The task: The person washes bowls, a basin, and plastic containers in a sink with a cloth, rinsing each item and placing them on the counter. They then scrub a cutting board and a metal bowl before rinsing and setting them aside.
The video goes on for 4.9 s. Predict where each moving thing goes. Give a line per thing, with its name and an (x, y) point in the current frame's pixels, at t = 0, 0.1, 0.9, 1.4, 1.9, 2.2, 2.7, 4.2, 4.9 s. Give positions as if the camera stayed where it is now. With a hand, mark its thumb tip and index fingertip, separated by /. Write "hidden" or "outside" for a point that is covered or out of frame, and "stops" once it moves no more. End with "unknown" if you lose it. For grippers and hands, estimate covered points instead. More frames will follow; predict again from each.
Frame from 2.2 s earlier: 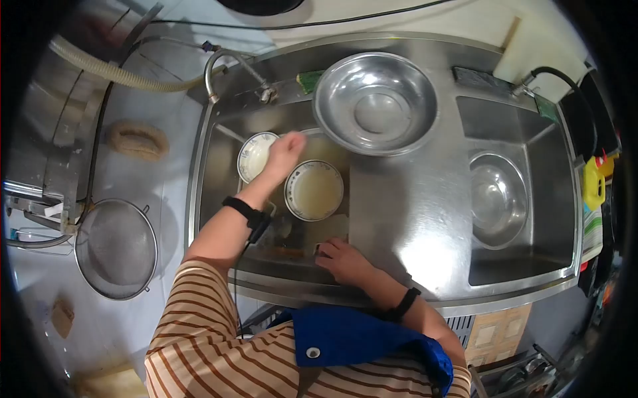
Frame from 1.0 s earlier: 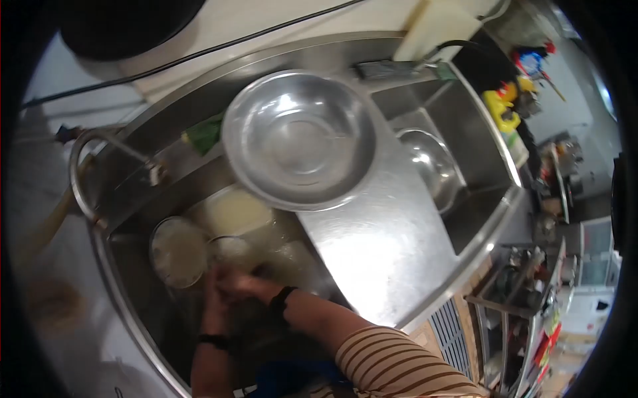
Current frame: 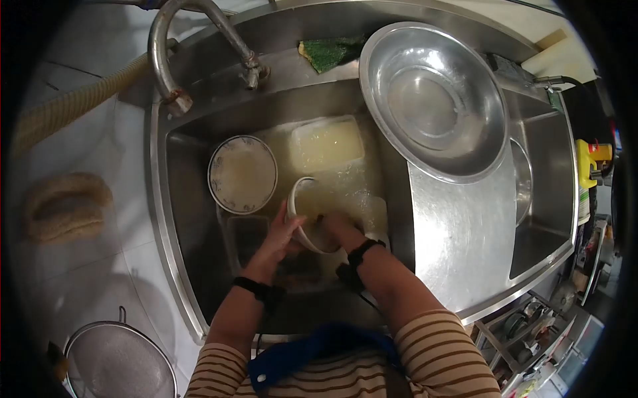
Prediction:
white bowl with blue pattern: (311, 214) (312, 216) (301, 200) (297, 212) (305, 253) (286, 208) (304, 207) (506, 220) (506, 220)
white bowl with blue pattern: (242, 174) (242, 174) (242, 174) (242, 174) (242, 174) (242, 174) (242, 174) (242, 174) (308, 230)
purple-pink dishcloth: (324, 221) (328, 218) (356, 196) (337, 212) (330, 211) (335, 217) (347, 196) (353, 228) (326, 186)
left hand: (302, 217)/(291, 200) (306, 221)/(295, 203) (304, 232)/(300, 222) (302, 225)/(302, 214) (291, 275)/(297, 251) (270, 228)/(267, 209) (285, 211)/(292, 204) (344, 205)/(337, 175) (312, 259)/(320, 255)
right hand: (316, 219)/(318, 217) (313, 205)/(313, 203) (349, 213)/(353, 200) (337, 220)/(335, 207) (309, 194)/(304, 192) (331, 204)/(326, 203) (335, 199)/(342, 193) (350, 238)/(354, 228) (330, 213)/(332, 189)

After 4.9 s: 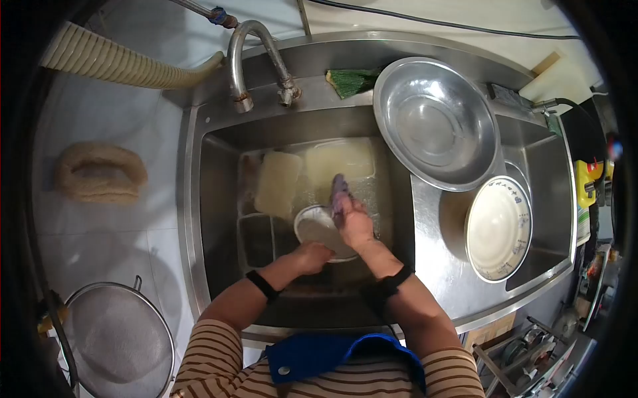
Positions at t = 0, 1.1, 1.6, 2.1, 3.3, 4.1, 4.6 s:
white bowl with blue pattern: (322, 232) (327, 228) (322, 214) (330, 203) (330, 211) (322, 205) (310, 210)
purple-pink dishcloth: (340, 196) (360, 237) (314, 251) hidden (357, 207) (375, 196) (336, 208)
left hand: (322, 260)/(329, 257) (316, 218)/(313, 216) (288, 209)/(308, 214) (309, 216)/(321, 222) (311, 232)/(314, 229) (337, 240)/(333, 222) (308, 226)/(310, 217)
right hand: (342, 219)/(345, 199) (334, 243)/(339, 237) (312, 245)/(306, 240) (304, 228)/(307, 223) (347, 215)/(350, 204) (369, 200)/(375, 189) (344, 220)/(337, 215)

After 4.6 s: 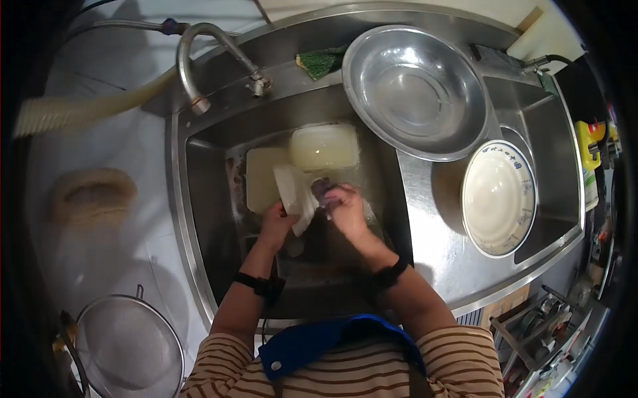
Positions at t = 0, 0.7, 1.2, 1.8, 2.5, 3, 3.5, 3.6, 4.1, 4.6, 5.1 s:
white bowl with blue pattern: (296, 198) (306, 227) (292, 197) (299, 214) (310, 223) (312, 211) (509, 207) (508, 200) stops
purple-pink dishcloth: (323, 193) (335, 195) (314, 176) (335, 193) (313, 191) (378, 241) (375, 233) (374, 231) (349, 210) (349, 186) (343, 153)
clear plastic container: (255, 245) (255, 245) (255, 245) (255, 245) (255, 245) (255, 245) (255, 245) (255, 245) (261, 255) (291, 225) (270, 187)
left hand: (298, 214)/(300, 205) (294, 257)/(296, 230) (297, 203)/(298, 195) (284, 225)/(287, 214) (302, 218)/(306, 212) (290, 233)/(301, 216) (489, 257)/(492, 255) (481, 248)/(488, 244) (251, 242)/(253, 230) (265, 214)/(266, 201) (254, 192)/(241, 170)
right hand: (333, 204)/(325, 200) (328, 184)/(325, 191) (305, 200)/(307, 191) (330, 196)/(327, 195) (319, 199)/(313, 195) (357, 263)/(355, 255) (363, 255)/(359, 239) (363, 246)/(361, 231) (346, 219)/(342, 211) (349, 189)/(352, 187) (343, 155)/(347, 145)

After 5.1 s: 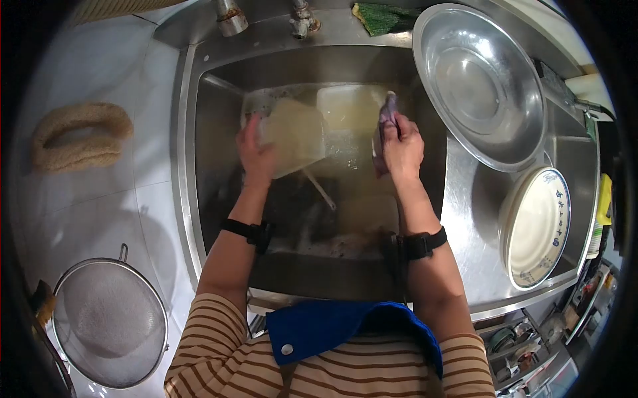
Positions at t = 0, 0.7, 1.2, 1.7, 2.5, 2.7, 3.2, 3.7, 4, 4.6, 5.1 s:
purple-pink dishcloth: (386, 124) (337, 158) (329, 166) (347, 166) (341, 171) (357, 162) (354, 167) (360, 174) (375, 172) (389, 160) (342, 147)
clear plastic container: (291, 142) (335, 173) (341, 175) (336, 175) hidden hidden hidden hidden hidden (322, 168) (309, 182)
left hand: (272, 146)/(261, 118) (335, 165)/(324, 152) (329, 166)/(325, 158) (339, 156)/(330, 152) (335, 167)/(335, 161) (339, 179)/(330, 166) (350, 175)/(344, 163) (346, 174)/(343, 164) (325, 186)/(323, 172) (309, 195)/(311, 189) (296, 197)/(302, 192)
right hand: (387, 127)/(393, 116) (340, 166)/(339, 158) (321, 172)/(317, 170) (327, 179)/(328, 164) (318, 180)/(322, 172) (337, 171)/(339, 165) (331, 184)/(330, 180) (332, 180)/(332, 178) (346, 163)/(345, 163) (376, 161)/(389, 154) (330, 155)/(328, 148)

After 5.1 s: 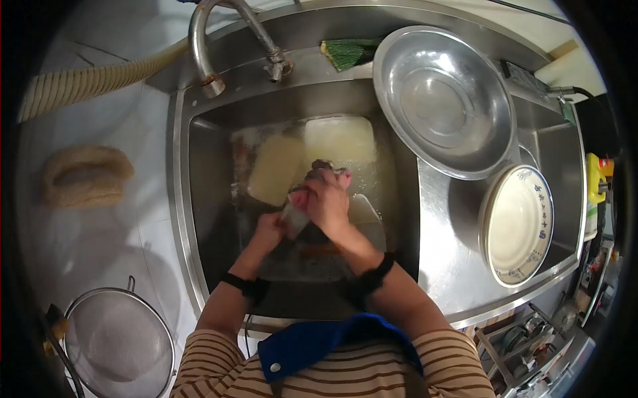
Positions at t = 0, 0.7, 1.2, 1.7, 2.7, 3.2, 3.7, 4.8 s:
purple-pink dishcloth: (321, 179) (302, 193) (323, 183) (322, 214) (375, 244) (371, 214) (367, 187) (362, 202)
clear plastic container: (296, 214) (281, 209) (303, 214) (296, 203) (493, 175) (533, 147) stops
left hand: (286, 228)/(291, 223) (260, 197)/(272, 194) (274, 203)/(280, 212) (276, 197)/(293, 194) (526, 315)/(533, 310) (540, 279)/(556, 260) (289, 221)/(287, 219) (318, 153)/(314, 141)
right hand: (311, 187)/(308, 181) (301, 205)/(302, 198) (330, 177)/(323, 175) (317, 240)/(319, 229) (372, 249)/(373, 239) (371, 231)/(377, 215) (367, 189)/(367, 181) (356, 208)/(366, 196)

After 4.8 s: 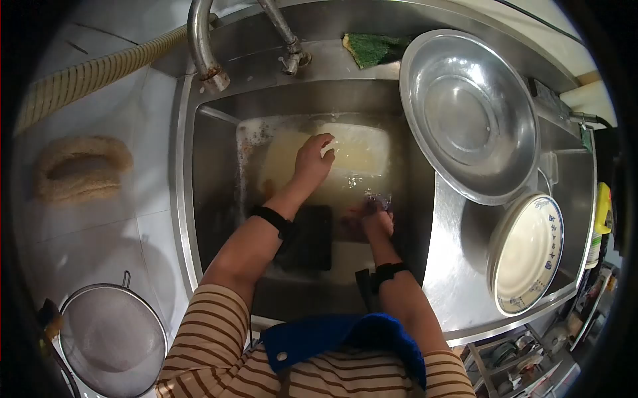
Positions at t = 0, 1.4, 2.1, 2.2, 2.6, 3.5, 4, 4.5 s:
purple-pink dishcloth: (371, 207) (345, 201) (361, 200) (365, 199) (352, 196) (350, 193) (342, 192) (346, 153)
clear plastic container: (353, 149) (330, 210) (338, 213) (335, 210) (333, 228) (326, 221) (319, 209) (320, 185)
left hand: (331, 154)/(327, 141) (328, 211)/(318, 196) (337, 225)/(328, 208) (333, 214)/(326, 201) (344, 210)/(332, 193) (333, 190)/(325, 177) (319, 197)/(316, 187) (307, 199)/(294, 183)
right hand: (364, 213)/(375, 200) (321, 202)/(322, 197) (334, 194)/(331, 188) (331, 204)/(328, 197) (330, 200)/(331, 196) (325, 206)/(320, 203) (313, 209)/(310, 206) (339, 160)/(337, 154)

